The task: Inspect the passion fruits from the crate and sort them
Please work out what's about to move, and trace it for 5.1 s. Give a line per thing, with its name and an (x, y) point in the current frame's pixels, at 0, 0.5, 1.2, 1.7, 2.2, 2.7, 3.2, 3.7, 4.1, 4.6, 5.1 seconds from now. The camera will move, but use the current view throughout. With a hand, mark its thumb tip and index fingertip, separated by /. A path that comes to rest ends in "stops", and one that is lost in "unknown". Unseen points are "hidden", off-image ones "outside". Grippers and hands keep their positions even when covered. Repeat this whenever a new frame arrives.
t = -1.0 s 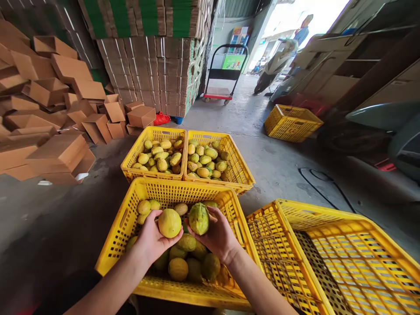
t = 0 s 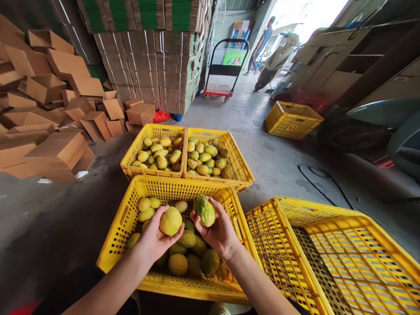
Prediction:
wrinkled green passion fruit: (204, 211) (200, 213) (201, 214) (197, 215) (198, 217) (199, 218) (193, 220) (194, 227) (192, 223) (193, 224) (189, 215)
left hand: (168, 206)/(168, 207) (167, 210)/(172, 210) (164, 212)/(173, 210) (165, 207)/(172, 206) (168, 209)/(172, 209) (172, 207)/(172, 208) (165, 207)/(169, 207) (169, 209)/(171, 213) (167, 206)/(169, 208) (170, 209)/(172, 211) (166, 200)/(167, 197)
right hand: (204, 198)/(202, 201) (203, 204)/(196, 203) (203, 204)/(196, 203) (199, 204)/(194, 203) (198, 204)/(195, 204) (198, 204)/(195, 205) (195, 207)/(192, 206) (189, 210)/(191, 211) (192, 211)/(190, 212) (191, 208)/(189, 212) (195, 208)/(188, 203)

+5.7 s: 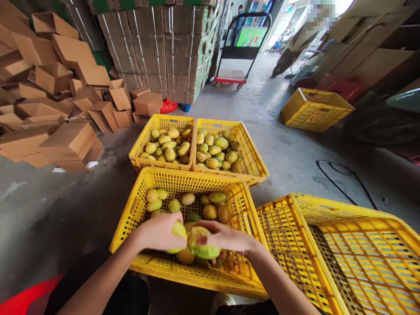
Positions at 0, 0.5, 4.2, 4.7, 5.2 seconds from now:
round yellow passion fruit: (177, 236) (179, 201) hidden hidden hidden
left hand: (187, 246)/(183, 234) (181, 206)/(183, 196) unknown

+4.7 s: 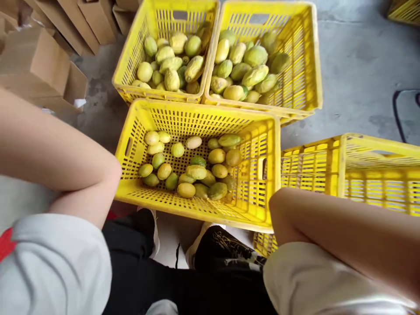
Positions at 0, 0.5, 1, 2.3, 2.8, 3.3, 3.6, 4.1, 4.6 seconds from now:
ridged yellow passion fruit: (152, 137) (152, 137) (153, 131) hidden hidden (173, 125) (165, 124) (178, 145) (178, 144)
yellow-green passion fruit: (164, 137) (164, 137) (165, 137) hidden hidden (188, 135) (197, 131) (207, 147) (209, 144)

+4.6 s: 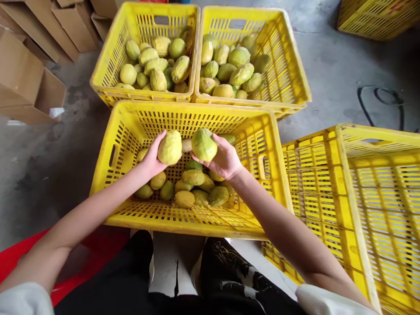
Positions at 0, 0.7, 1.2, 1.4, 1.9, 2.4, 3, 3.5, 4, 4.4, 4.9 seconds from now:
yellow-green passion fruit: (204, 145) (206, 149) (201, 151) (206, 150) (199, 150) (200, 151) (197, 155) (199, 154) (206, 153) (198, 153) (204, 152)
left hand: (167, 129)/(175, 133) (165, 131)/(176, 137) (165, 136)/(175, 136) (171, 135)/(176, 141) (161, 134)/(166, 137) (162, 139)/(172, 139) (167, 137)/(170, 139) (169, 137)/(172, 142) (164, 145)/(172, 142) (169, 139)/(171, 144) (168, 142)/(172, 145)
right hand: (210, 134)/(198, 133) (210, 132)/(197, 138) (208, 136)/(197, 140) (207, 134)/(197, 140) (202, 136)/(198, 140) (204, 134)/(194, 141) (202, 138)/(192, 142) (198, 138)/(193, 145) (206, 135)/(200, 141) (205, 142)/(197, 139) (208, 138)/(200, 140)

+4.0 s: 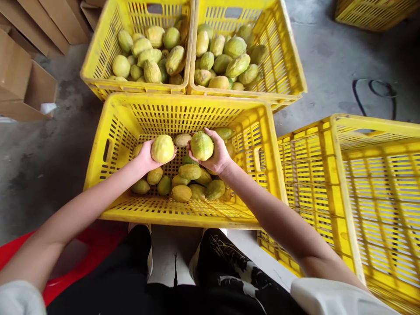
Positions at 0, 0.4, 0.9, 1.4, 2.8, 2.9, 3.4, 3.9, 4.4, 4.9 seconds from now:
yellow-green passion fruit: (201, 146) (193, 146) (200, 145) (202, 144) (202, 141) (204, 142) (208, 137) (199, 144) stops
left hand: (160, 140)/(167, 136) (164, 133)/(167, 138) (163, 136)/(167, 139) (172, 135)/(172, 139) (164, 131)/(167, 137) (166, 131)/(168, 136) (160, 129)/(167, 134) (156, 128)/(162, 134) (155, 129)/(156, 130) (163, 126)/(166, 131)
right hand: (202, 128)/(195, 134) (201, 135)/(192, 133) (203, 132)/(195, 133) (202, 127)/(198, 133) (206, 128)/(199, 132) (207, 129)/(200, 133) (212, 124)/(207, 127) (205, 129)/(198, 135) (205, 132)/(200, 136) (203, 128)/(195, 137)

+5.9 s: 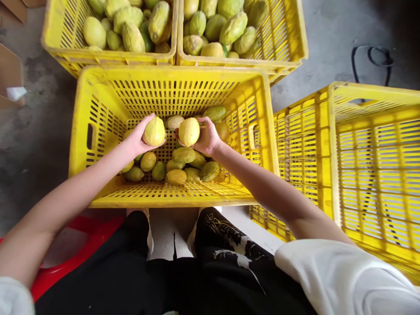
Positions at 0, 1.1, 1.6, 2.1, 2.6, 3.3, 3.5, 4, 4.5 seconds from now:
ridged yellow passion fruit: (154, 131) (154, 138) (153, 137) (153, 137) (158, 138) (161, 141) (161, 144) (156, 139) (159, 139)
left hand: (154, 111)/(156, 121) (156, 123)/(154, 127) (154, 122)/(155, 128) (153, 122)/(154, 126) (163, 122)/(162, 126) (165, 124)/(166, 128) (164, 127)/(167, 133) (156, 120)/(160, 128) (156, 124)/(164, 126)
right hand: (194, 115)/(186, 120) (192, 115)/(190, 123) (197, 112)/(189, 118) (200, 116)/(192, 119) (197, 112)/(188, 120) (191, 118)/(185, 122) (188, 117)/(183, 125) (187, 125)/(180, 128) (188, 125)/(177, 125)

